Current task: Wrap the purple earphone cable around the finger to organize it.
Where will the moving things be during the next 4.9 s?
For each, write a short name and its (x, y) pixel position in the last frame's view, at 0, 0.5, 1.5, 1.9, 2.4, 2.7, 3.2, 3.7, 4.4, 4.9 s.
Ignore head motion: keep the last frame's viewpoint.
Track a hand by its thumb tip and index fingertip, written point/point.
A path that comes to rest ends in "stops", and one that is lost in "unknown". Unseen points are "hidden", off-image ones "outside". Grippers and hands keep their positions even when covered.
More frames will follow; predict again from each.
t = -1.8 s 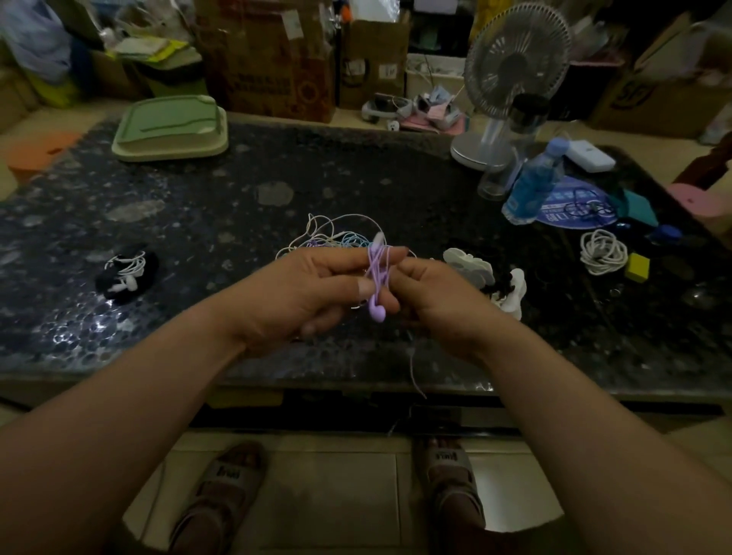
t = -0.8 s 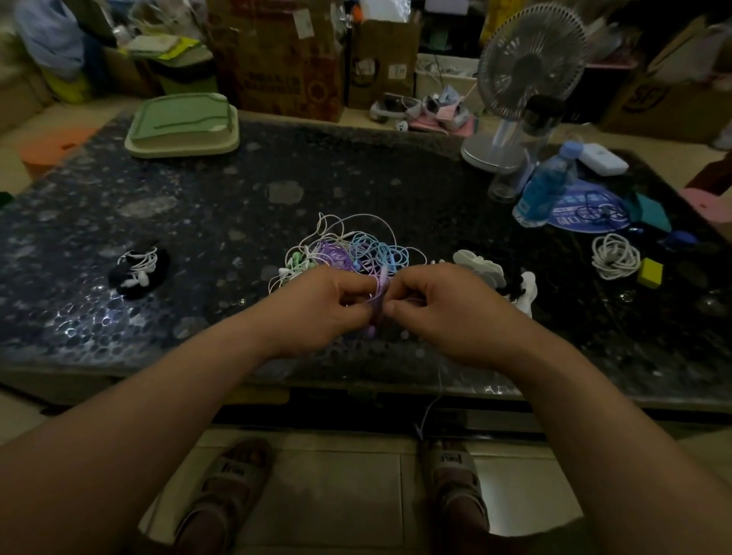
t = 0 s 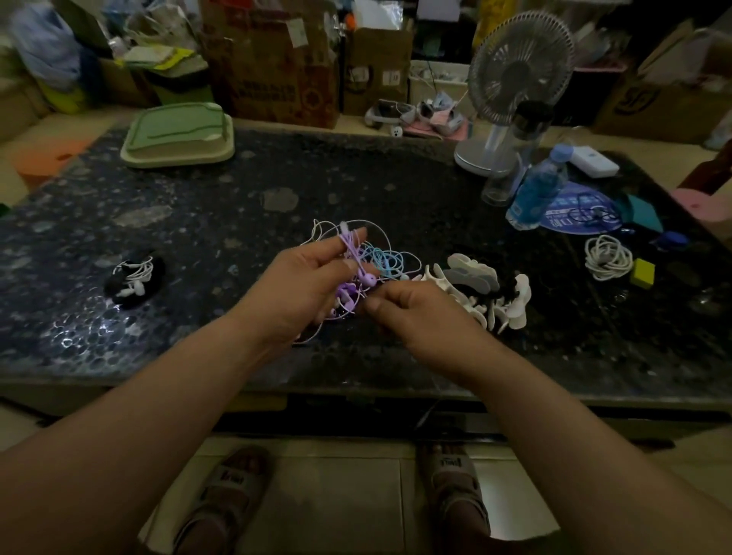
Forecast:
purple earphone cable: (357, 259) (380, 323) (361, 296) (373, 270) (363, 262) (366, 272) (366, 284) (367, 282) (359, 270) (370, 289)
left hand: (349, 264)/(366, 232) (374, 336)/(387, 345) (351, 310)/(375, 318) (366, 292)/(398, 257) (350, 278)/(368, 241) (358, 289)/(366, 285) (373, 300)/(376, 307) (369, 301)/(385, 300) (356, 269)/(378, 277) (371, 278)/(388, 292)
right hand: (368, 299)/(365, 320) (393, 289)/(397, 288) (370, 301)/(379, 314) (382, 280)/(370, 293) (364, 299)/(357, 297) (368, 300)/(365, 294) (371, 282)/(372, 273) (389, 275)/(383, 274) (387, 274)/(389, 264) (391, 267)/(373, 278)

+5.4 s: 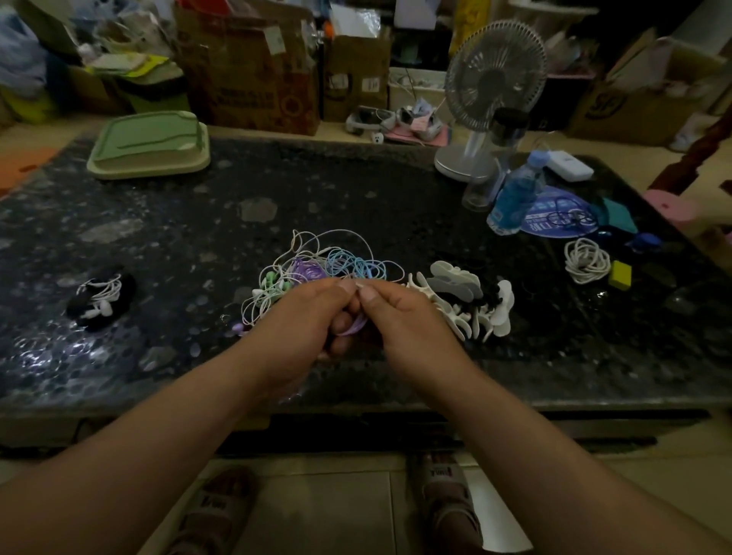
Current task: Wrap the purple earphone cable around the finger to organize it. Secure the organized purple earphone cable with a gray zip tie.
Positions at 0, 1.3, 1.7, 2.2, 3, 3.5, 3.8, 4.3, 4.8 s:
purple earphone cable: (355, 319) (368, 284) (353, 266) (374, 260) (394, 273) (367, 295) (347, 268) (349, 274) (363, 280)
gray cable tie: (452, 288) (459, 255) (385, 285) (396, 289) (419, 305) (403, 306) (364, 287) (382, 283) (395, 287)
left hand: (348, 281)/(356, 311) (355, 262)/(363, 284) (341, 244)/(350, 269) (362, 250)/(368, 283) (397, 276)/(394, 307) (404, 307)/(390, 314) (359, 277)/(359, 298) (369, 284)/(374, 294) (360, 293)/(371, 299)
right hand: (366, 288)/(338, 296) (450, 269)/(470, 252) (393, 274)/(380, 298) (381, 279)/(377, 288) (388, 258)/(364, 279) (383, 271)/(371, 307) (387, 272)/(374, 250) (360, 313)/(366, 280) (377, 293)/(389, 293)

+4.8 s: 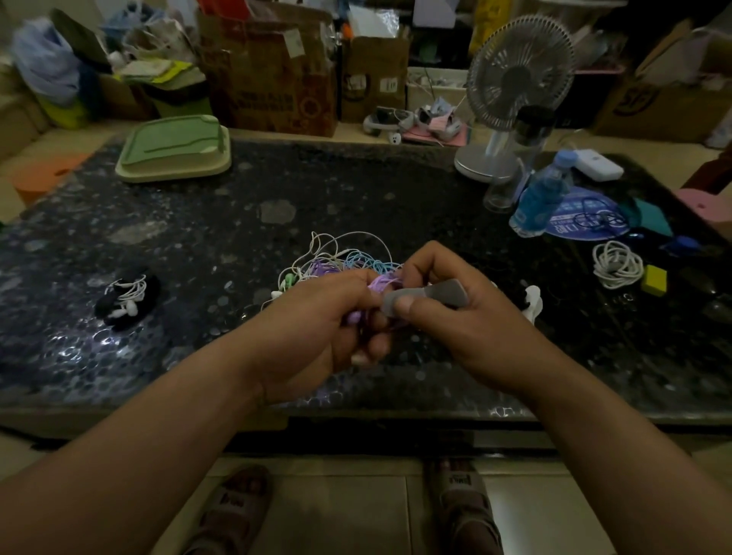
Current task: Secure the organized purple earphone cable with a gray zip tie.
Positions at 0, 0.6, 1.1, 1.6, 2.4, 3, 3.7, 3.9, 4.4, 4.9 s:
purple earphone cable: (383, 285) (380, 274) (392, 289) (383, 292) (394, 281) (370, 282) (369, 291) (364, 281) (369, 282) (374, 288)
gray cable tie: (421, 296) (414, 291) (416, 307) (405, 315) (407, 306) (379, 301) (389, 312) (389, 294) (391, 306) (397, 317)
left hand: (380, 298)/(392, 304) (380, 283)/(400, 290) (378, 299)/(401, 313) (367, 300)/(384, 314) (375, 282)/(404, 289) (375, 303)/(387, 280) (397, 318)/(401, 289) (387, 302)/(395, 272) (390, 300)/(404, 269) (394, 310)/(407, 270)
right hand: (398, 299)/(411, 298) (392, 295)/(395, 231) (384, 312)/(376, 258) (362, 319)/(372, 247) (371, 308)/(388, 282) (382, 314)/(387, 281) (387, 312)/(371, 278) (397, 304)/(391, 249) (409, 275)/(394, 260) (403, 283)/(397, 277)

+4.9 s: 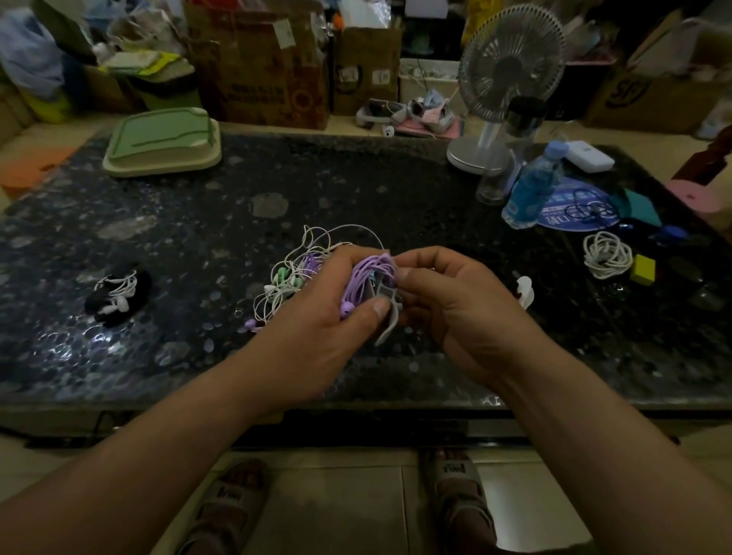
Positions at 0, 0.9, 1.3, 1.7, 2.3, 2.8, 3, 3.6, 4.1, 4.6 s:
purple earphone cable: (366, 279) (363, 290) (353, 271) (346, 262) (345, 264) (351, 278) (355, 279) (353, 301) (357, 321) (364, 297)
gray cable tie: (389, 308) (390, 324) (368, 306) (357, 293) (363, 296) (368, 302) (369, 300) (369, 323) (357, 319) (365, 263)
left hand: (385, 300)/(398, 260) (386, 323)/(401, 274) (373, 307)/(396, 276) (370, 284)/(389, 272) (363, 284)/(381, 262) (367, 295)/(379, 282) (364, 291)/(375, 284) (370, 310)/(369, 292) (341, 300)/(354, 300) (368, 295)/(374, 289)
right hand: (395, 274)/(389, 268) (389, 302)/(362, 276) (386, 280)/(377, 275) (386, 266)/(379, 270) (384, 274)/(376, 259) (365, 321)/(363, 278) (362, 318)/(369, 281) (370, 315)/(368, 283) (362, 329)/(366, 298) (377, 292)/(361, 284)

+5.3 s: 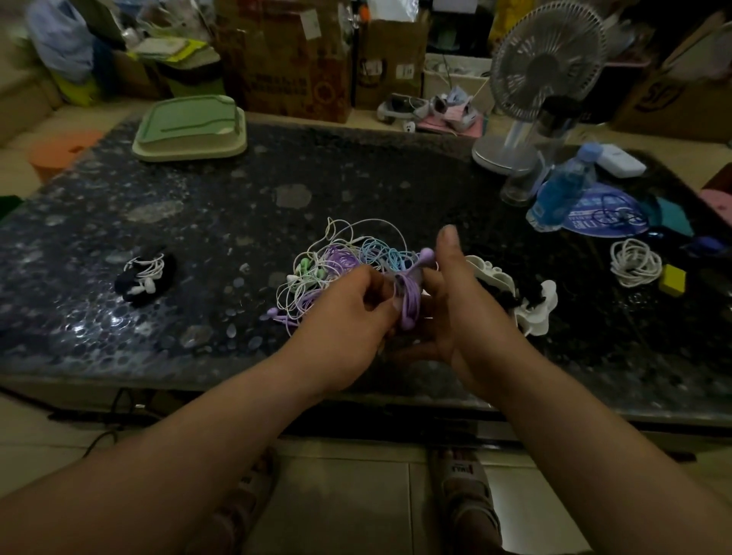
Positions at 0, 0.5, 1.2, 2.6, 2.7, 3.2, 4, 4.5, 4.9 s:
purple earphone cable: (409, 293) (409, 310) (416, 320) (417, 293) (417, 294) (420, 286) (413, 297) (390, 303) (366, 285)
gray cable tie: (397, 287) (400, 296) (416, 281) (431, 258) (431, 259) (430, 266) (435, 259) (368, 275) (370, 272)
left hand: (397, 299)/(395, 303) (402, 305)/(395, 310) (383, 291)/(397, 305) (383, 289)/(384, 292) (388, 298)/(393, 298) (399, 306)/(394, 305) (389, 282)/(385, 298) (388, 274)/(421, 298) (347, 258)/(373, 267)
right hand: (441, 232)/(378, 283) (397, 257)/(384, 313) (405, 277)/(389, 307) (427, 256)/(406, 281) (428, 255)/(413, 292) (433, 253)/(411, 278) (417, 262)/(400, 284) (369, 300)/(374, 284) (401, 293)/(395, 285)

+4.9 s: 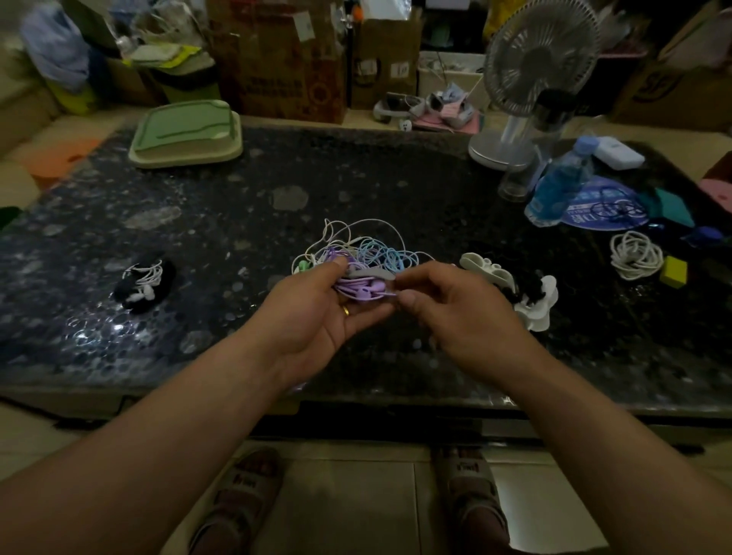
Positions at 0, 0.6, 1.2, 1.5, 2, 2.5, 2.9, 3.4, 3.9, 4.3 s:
purple earphone cable: (364, 286) (355, 281) (368, 274) (383, 299) (391, 308) (393, 310) (387, 313) (332, 283) (156, 272) (161, 280)
gray cable tie: (367, 272) (340, 263) (344, 276) (370, 278) (382, 292) (384, 298) (381, 295) (321, 274) (158, 262) (166, 269)
left hand: (344, 260)/(370, 267) (334, 255)/(359, 258) (359, 274)/(377, 256) (376, 289)/(400, 267) (390, 304)/(415, 283) (394, 303)/(417, 288) (381, 293)/(407, 285) (319, 270)/(345, 265) (106, 270)/(138, 270) (65, 281)/(68, 279)
right hand: (399, 292)/(392, 285) (378, 311)/(367, 308) (372, 320)/(355, 317) (400, 280)/(390, 273) (399, 282)/(402, 274) (401, 287)/(401, 282) (398, 286)/(393, 286) (341, 281)/(334, 279) (170, 275)/(169, 274) (168, 268)/(188, 287)

